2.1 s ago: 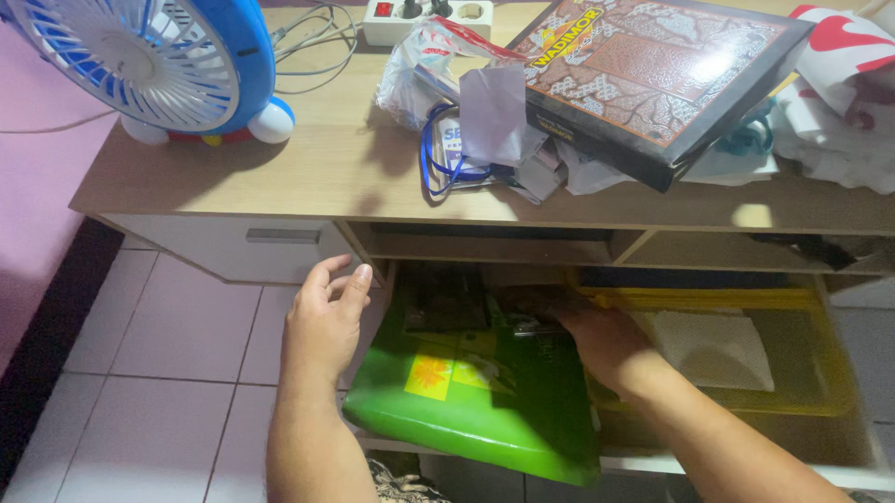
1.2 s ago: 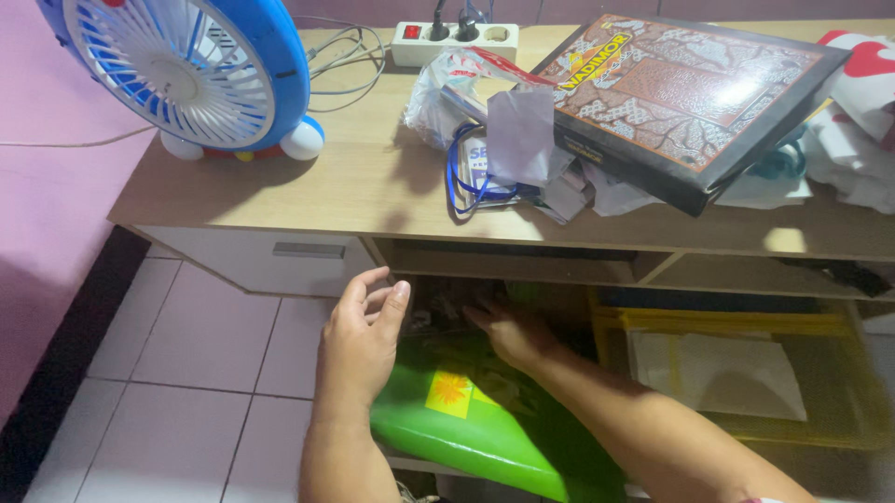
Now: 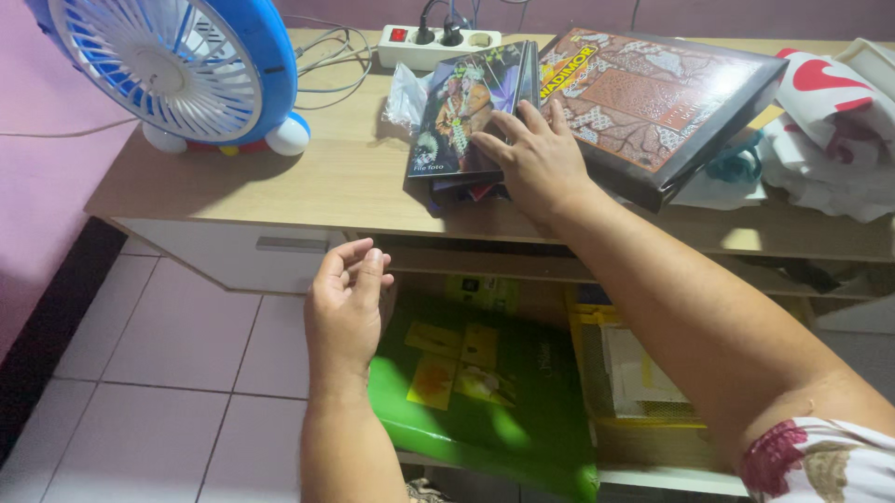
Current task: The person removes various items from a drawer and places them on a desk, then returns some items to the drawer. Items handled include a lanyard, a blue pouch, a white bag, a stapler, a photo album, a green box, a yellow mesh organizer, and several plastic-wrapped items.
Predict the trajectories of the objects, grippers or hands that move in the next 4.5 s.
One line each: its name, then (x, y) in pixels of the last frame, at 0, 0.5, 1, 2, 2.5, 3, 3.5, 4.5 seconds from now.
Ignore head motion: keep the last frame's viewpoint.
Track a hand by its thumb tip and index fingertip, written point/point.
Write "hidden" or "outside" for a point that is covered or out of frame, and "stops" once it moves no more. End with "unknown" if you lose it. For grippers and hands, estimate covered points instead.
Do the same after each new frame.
green photo album box: (478, 384) (478, 384) (478, 384) (478, 384) (474, 384) (476, 377) (484, 426) hidden
left hand: (377, 254)/(373, 244) (381, 257)/(378, 247) (391, 257)/(387, 246) (413, 262)/(407, 251) (404, 261)/(396, 249) (397, 256)/(390, 246) (340, 267)/(338, 255) (355, 280)/(349, 266)
right hand: (507, 163)/(473, 133) (547, 373)/(537, 351) (643, 439)/(654, 438) (683, 385)/(670, 399) (564, 404)/(549, 418) (555, 396)/(535, 406) (580, 435)/(569, 429) unknown

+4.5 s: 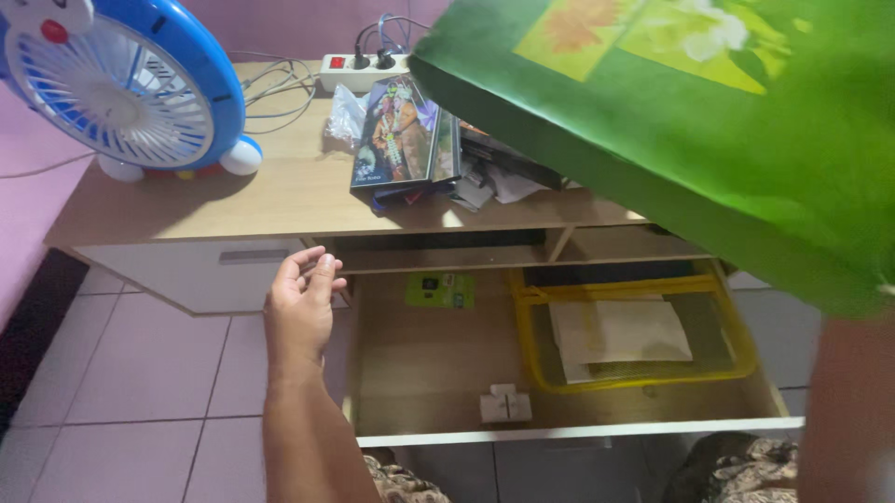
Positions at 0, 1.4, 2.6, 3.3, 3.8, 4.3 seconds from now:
white multi-socket plug adapter: (505, 405) (509, 391) (657, 102) (653, 96) stops
green memory card pack: (439, 289) (439, 289) (439, 289) (439, 289) (443, 296) (498, 291)
left hand: (329, 259)/(325, 251) (362, 247)/(353, 240) (381, 244)/(371, 235) (409, 268)/(388, 251) (398, 295)/(372, 271) (404, 278)/(378, 255)

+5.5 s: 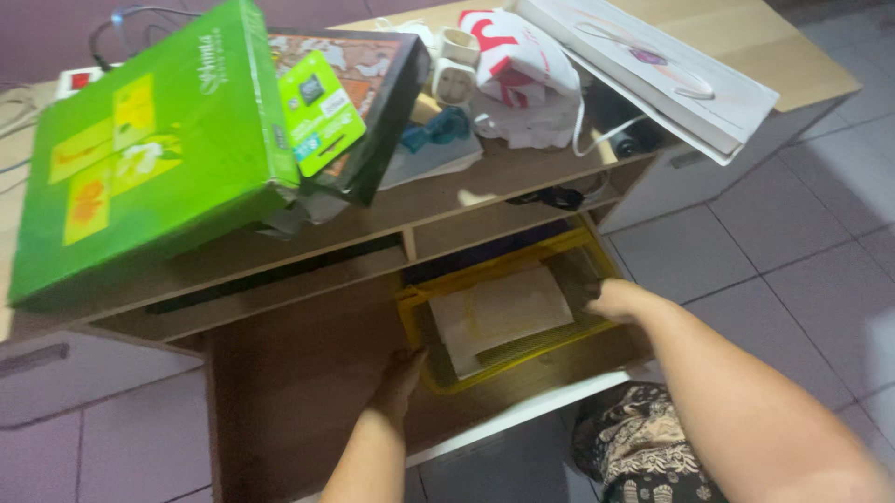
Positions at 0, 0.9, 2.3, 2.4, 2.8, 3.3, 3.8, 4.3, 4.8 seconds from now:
left hand: (425, 347)/(413, 350) (434, 349)/(427, 356) (442, 354)/(440, 354) (443, 354)/(441, 355) (436, 353)/(438, 360) (433, 364)/(438, 370) (436, 361)/(440, 375) (434, 349)/(433, 352) (445, 340)/(426, 343)
right hand: (584, 306)/(598, 297) (545, 375)/(554, 366) (504, 408)/(501, 407) (503, 407)/(500, 407) (496, 403)/(491, 404) (487, 400)/(481, 396) (461, 295)/(455, 293) (494, 236)/(487, 221) (595, 291)/(618, 276)

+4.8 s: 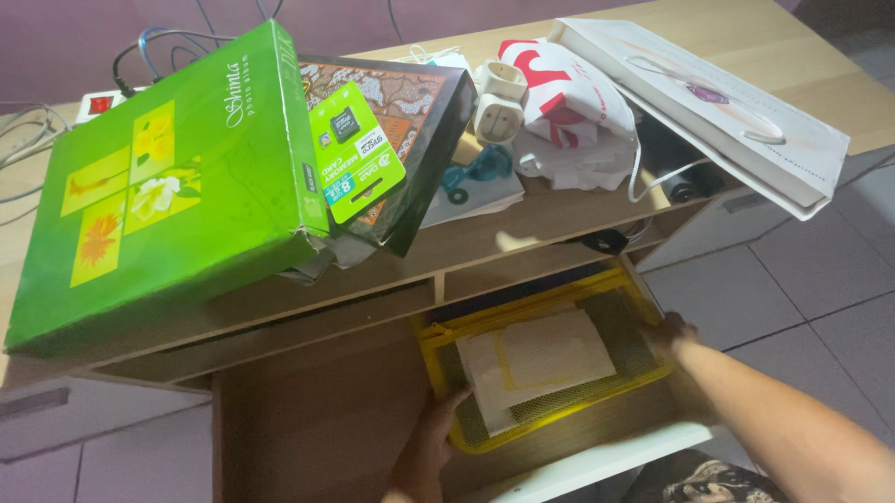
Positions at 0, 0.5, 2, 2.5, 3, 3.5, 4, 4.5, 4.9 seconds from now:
yellow mesh zip pouch: (543, 359) (540, 384) outside (680, 115) (670, 122) (685, 108) (658, 102) (642, 112) (642, 112)
purple printed folder: hidden hidden (552, 390) (552, 390) (552, 390) (552, 390) (552, 390) (518, 372) (480, 372)
left hand: (472, 382)/(449, 380) (466, 407)/(459, 403) outside (580, 84)/(583, 102) (605, 115)/(509, 129) (513, 428)/(507, 393) (412, 380)/(378, 349) (377, 388)/(341, 419) (368, 383)/(332, 418)
right hand: (632, 329)/(657, 313) (624, 330)/(642, 323) outside (788, 171)/(728, 155) (773, 171)/(713, 168) (768, 156)/(698, 141) (798, 197)/(711, 175) (575, 378)/(584, 383) (545, 368)/(551, 374)

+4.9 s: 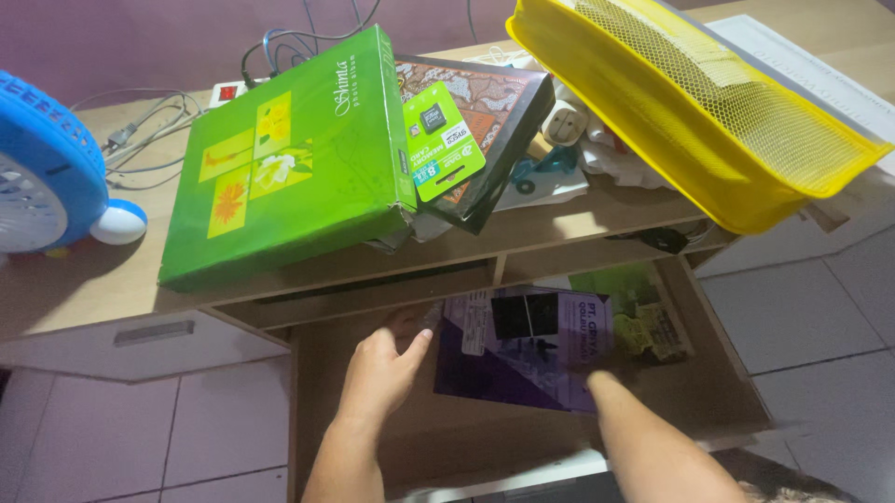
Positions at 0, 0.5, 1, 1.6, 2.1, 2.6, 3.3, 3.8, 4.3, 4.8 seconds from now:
purple printed folder: (524, 349) (531, 351) (606, 390) (665, 84) (505, 133) (495, 127) stops
small clear bag of screws: hidden (409, 314) (409, 314) (409, 314) (409, 314) (409, 314) (429, 331) (415, 355) (404, 336) (258, 89)
left hand: (427, 334)/(394, 360) (358, 327)/(328, 312) (346, 325)/(330, 304) (348, 332)/(333, 310) (340, 334)/(325, 311) (337, 353)/(323, 327) (340, 357)/(326, 331) (392, 339)/(394, 338) (360, 318)/(364, 324) (333, 299)/(345, 285)
right hand: (589, 356)/(594, 363) (610, 370)/(603, 377) (702, 378)/(688, 353) (794, 176)/(802, 116) (593, 185)/(590, 161) (459, 346)/(457, 344) (431, 346)/(433, 338) (439, 378)/(429, 358) (433, 364)/(420, 354) (275, 172)/(259, 115)

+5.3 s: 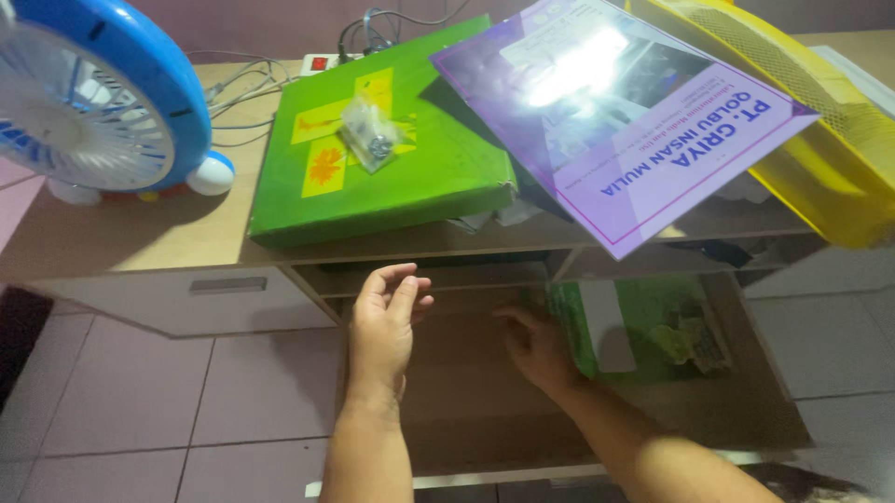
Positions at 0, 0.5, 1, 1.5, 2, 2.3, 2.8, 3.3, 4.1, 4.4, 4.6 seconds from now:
purple printed folder: (622, 115) (622, 115) (622, 115) (622, 115) (622, 115) (622, 115) (622, 115) (546, 223) (733, 130) (706, 101) (722, 95)
green printed folder: (636, 328) (636, 328) (621, 332) (857, 469) (872, 171) (675, 91) (614, 141) (551, 130) (765, 97) (833, 123) (861, 127)
left hand: (410, 282)/(414, 270) (397, 291)/(395, 281) (403, 287)/(403, 277) (390, 293)/(392, 281) (368, 296)/(370, 284) (366, 290)/(368, 278) (391, 297)/(390, 281) (460, 277)/(446, 214) (422, 254)/(431, 233) (404, 254)/(413, 236) (388, 258)/(397, 241)
right hand: (510, 333)/(500, 315) (621, 381)/(622, 381) (613, 356)/(608, 355) outside outside (681, 127)/(663, 120) (663, 223)/(622, 259) (599, 176)/(574, 201) (807, 109)/(793, 100) (778, 108)/(745, 104) (789, 115)/(755, 110)

